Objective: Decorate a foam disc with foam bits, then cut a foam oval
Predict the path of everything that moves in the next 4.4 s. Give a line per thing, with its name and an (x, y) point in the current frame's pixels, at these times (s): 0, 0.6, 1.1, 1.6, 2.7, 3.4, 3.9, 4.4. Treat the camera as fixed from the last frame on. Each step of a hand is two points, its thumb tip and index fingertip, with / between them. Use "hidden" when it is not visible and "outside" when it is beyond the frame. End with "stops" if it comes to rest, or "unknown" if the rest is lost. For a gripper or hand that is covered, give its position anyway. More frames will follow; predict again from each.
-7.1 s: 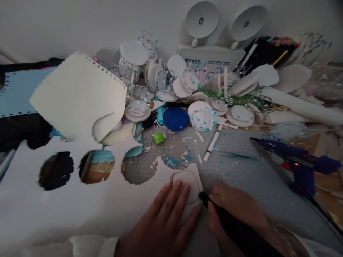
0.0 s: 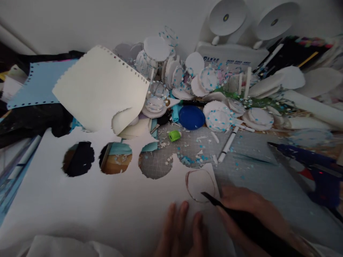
black craft knife: (252, 227) (257, 232) (262, 236) (301, 196) (223, 230) (237, 228) (221, 230) hidden
left hand: (197, 242)/(205, 226) (200, 238)/(201, 221) (197, 253)/(202, 227) (195, 254)/(199, 226) (203, 238)/(207, 217) (198, 246)/(203, 224) (201, 242)/(206, 221) (200, 246)/(204, 224)

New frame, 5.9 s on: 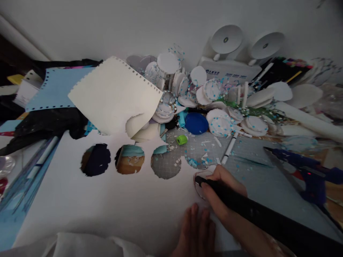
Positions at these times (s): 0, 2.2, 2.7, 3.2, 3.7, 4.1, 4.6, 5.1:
black craft knife: (260, 214) (277, 169) (252, 172) (253, 173) (254, 173) (256, 172) (260, 171) (265, 178)
white foam sheet with oval holes: (128, 196) (120, 207) stops
left hand: (208, 242)/(211, 219) (210, 244)/(211, 245) (223, 237)/(223, 225) (223, 240)/(225, 230) (221, 241)/(220, 227) (225, 241)/(224, 230) stops
right hand: (205, 182)/(212, 193) (224, 160)/(222, 161) (210, 177)/(209, 175) (208, 177)/(207, 176) (208, 176)/(211, 178) (213, 173)/(215, 177) (215, 173)/(217, 176) (214, 179)/(217, 180)

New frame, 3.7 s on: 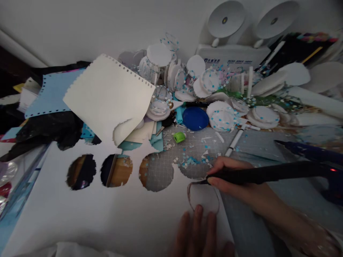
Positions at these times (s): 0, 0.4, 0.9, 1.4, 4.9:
black craft knife: (260, 173) (262, 172) (268, 170) (273, 179) (297, 220)
right hand: (207, 177)/(211, 179) (212, 173)/(216, 177) (214, 173)/(217, 177) (213, 180)/(217, 181) (243, 188)/(244, 192)

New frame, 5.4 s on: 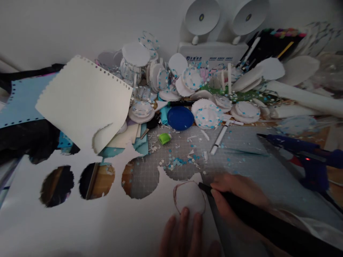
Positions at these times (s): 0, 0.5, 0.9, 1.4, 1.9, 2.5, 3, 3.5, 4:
black craft knife: (263, 223) (250, 223) (260, 171) (247, 170) (249, 181) (249, 184) (245, 183) (256, 172) (273, 178)
white foam sheet with oval holes: hidden (96, 219) (96, 222) (100, 223) (101, 224) (101, 224) (101, 224) (101, 224) (99, 223)
right hand: (211, 191)/(213, 200) (205, 191)/(215, 203) (213, 165)/(207, 162) (196, 175)/(198, 173) (193, 185)/(197, 173) (187, 183)/(198, 176) (190, 179)/(207, 176) (194, 171)/(215, 172) (210, 162)/(226, 168)

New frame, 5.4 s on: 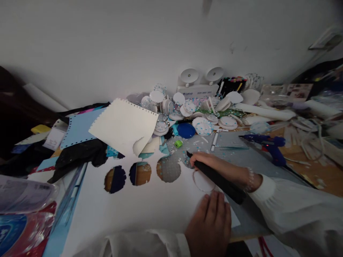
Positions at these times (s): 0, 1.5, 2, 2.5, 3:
black craft knife: (217, 178) (229, 172) (241, 159) (248, 182) hidden
right hand: (197, 166)/(193, 169) (204, 164)/(204, 160) (209, 160)/(211, 157) (213, 161)/(219, 158) unknown

